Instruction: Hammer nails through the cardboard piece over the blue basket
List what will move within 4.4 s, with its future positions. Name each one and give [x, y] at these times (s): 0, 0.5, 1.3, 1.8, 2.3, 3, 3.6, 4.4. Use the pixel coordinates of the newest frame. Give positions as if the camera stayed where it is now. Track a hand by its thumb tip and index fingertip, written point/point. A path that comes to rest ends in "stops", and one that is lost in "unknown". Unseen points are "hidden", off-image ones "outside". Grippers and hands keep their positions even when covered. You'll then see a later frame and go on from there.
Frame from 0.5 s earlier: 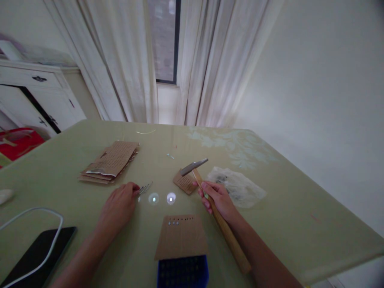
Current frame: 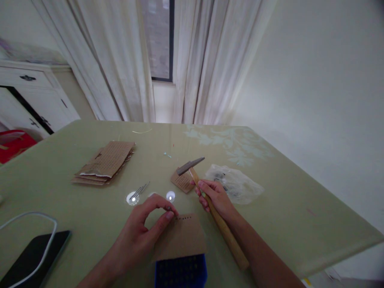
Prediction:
wooden-handled hammer: [209, 203] [209, 204] [229, 218] [228, 238] [222, 248] [212, 248] [220, 204] [215, 201]
small metal nail: [171, 211] [174, 214] [181, 217] [181, 216] [182, 219] hidden hidden hidden
left hand: [170, 211]/[173, 214] [173, 214]/[175, 218] [178, 217]/[182, 222] [176, 218]/[183, 222] [178, 220]/[183, 224] [179, 237]/[183, 222] [171, 220]/[175, 208] [136, 189]/[136, 192]
right hand: [198, 181]/[193, 187] [197, 182]/[192, 187] [214, 207]/[221, 229] [215, 243]/[236, 279] [213, 249]/[235, 285] [206, 248]/[221, 278] [204, 182]/[201, 189] [204, 179]/[197, 183]

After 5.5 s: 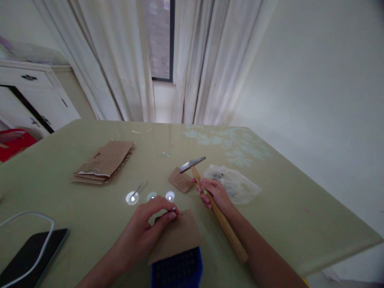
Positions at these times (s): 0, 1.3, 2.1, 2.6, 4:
wooden-handled hammer: [211, 200] [223, 238] [228, 239] [213, 244] [213, 201]
left hand: [175, 210]/[177, 218] [175, 215]/[180, 221] [172, 217]/[178, 206] [172, 216]/[176, 217] [147, 184]/[149, 182]
right hand: [200, 179]/[193, 183] [210, 243]/[229, 276] [216, 240]/[234, 273] [202, 244]/[216, 272] [201, 180]/[195, 182]

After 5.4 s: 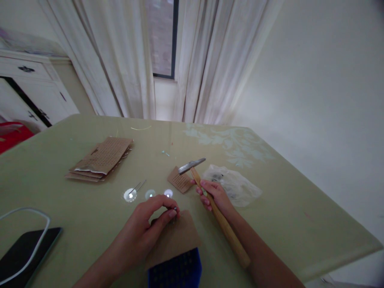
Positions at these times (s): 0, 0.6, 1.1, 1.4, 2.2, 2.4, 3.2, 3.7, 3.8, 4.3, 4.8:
wooden-handled hammer: [212, 202] [215, 203] [228, 238] [229, 242] [220, 247] [209, 250] [209, 198] [212, 201] stops
small metal nail: [135, 188] [135, 188] [135, 188] [135, 188] [135, 188] [135, 188] [133, 188] [132, 188] [132, 188] [175, 211] [175, 211]
left hand: [174, 208]/[176, 215] [174, 213]/[177, 215] [173, 214]/[179, 218] [174, 214]/[179, 217] [171, 221]/[180, 210] [170, 221]/[182, 216] [143, 185]/[145, 186] [128, 189]/[130, 192] [127, 187]/[130, 188] [172, 208]/[174, 214] [175, 212]/[178, 217]
right hand: [200, 181]/[194, 185] [202, 184]/[195, 188] [219, 245]/[234, 276] [218, 245]/[227, 270] [209, 254]/[219, 279] [201, 252]/[215, 281] [198, 179]/[192, 181] [201, 180]/[195, 182] stops

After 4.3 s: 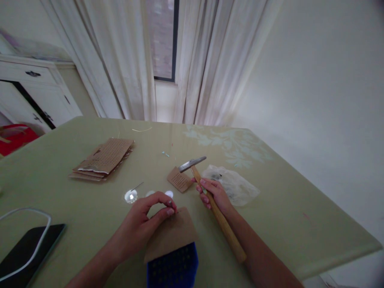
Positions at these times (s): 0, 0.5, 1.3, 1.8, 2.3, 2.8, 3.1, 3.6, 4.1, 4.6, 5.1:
wooden-handled hammer: [211, 199] [210, 199] [226, 228] [213, 239] [217, 236] [209, 221] [208, 195] [210, 201] stops
small metal nail: [174, 209] [174, 208] [178, 210] [179, 214] [178, 213] hidden hidden hidden hidden hidden hidden
small metal nail: [139, 185] [139, 185] [139, 185] [139, 185] [139, 185] [139, 185] [144, 184] [154, 182] [178, 204] stops
left hand: [171, 206]/[173, 211] [173, 209]/[176, 214] [176, 210]/[179, 218] [177, 214]/[184, 221] [174, 209]/[183, 207] [174, 206]/[177, 216] [149, 183]/[151, 187] [153, 184]/[155, 184] [177, 202]/[179, 208] [178, 203]/[181, 209] [178, 204]/[181, 211]
right hand: [200, 180]/[193, 181] [199, 181]/[193, 183] [217, 232]/[226, 258] [211, 245]/[214, 265] [208, 243]/[214, 264] [201, 221]/[211, 243] [197, 177]/[193, 181] [198, 181]/[192, 183] stops

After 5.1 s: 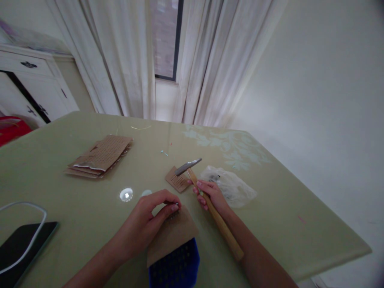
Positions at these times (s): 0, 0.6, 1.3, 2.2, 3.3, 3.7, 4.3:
wooden-handled hammer: [208, 201] [210, 203] [227, 224] [224, 228] [201, 203] [194, 202] [195, 213]
cardboard piece with rows of holes: [172, 234] [172, 234] [172, 234] [173, 233] [167, 222] [168, 216] [164, 219]
left hand: [176, 204]/[179, 211] [176, 204]/[179, 210] [179, 205]/[182, 211] [177, 215]/[184, 196] [168, 212]/[171, 206] [167, 200]/[172, 198] [159, 192]/[166, 194]
right hand: [196, 182]/[190, 184] [199, 182]/[192, 182] [218, 228]/[230, 253] [217, 233]/[230, 259] [192, 189]/[190, 184] [191, 195]/[185, 184] [182, 197]/[171, 190]

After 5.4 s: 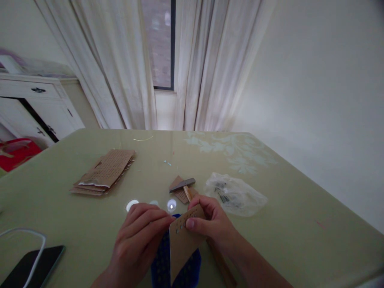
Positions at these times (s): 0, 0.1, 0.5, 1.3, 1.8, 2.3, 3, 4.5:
cardboard piece with rows of holes: [185, 238] [185, 238] [186, 231] [191, 211] [185, 222] [180, 248] [176, 244] [186, 209]
left hand: [163, 222]/[174, 222] [163, 226]/[173, 224] [160, 221]/[172, 213] [145, 201]/[144, 203] [140, 201]/[140, 201] [165, 229]/[176, 228] [164, 226]/[171, 218] [134, 197]/[134, 190]
right hand: [185, 225]/[190, 215] [184, 228]/[190, 217] [185, 218]/[192, 213] [197, 199]/[199, 196] [191, 209]/[192, 207] [189, 233]/[186, 224] [183, 228]/[185, 226] [198, 201]/[195, 202]

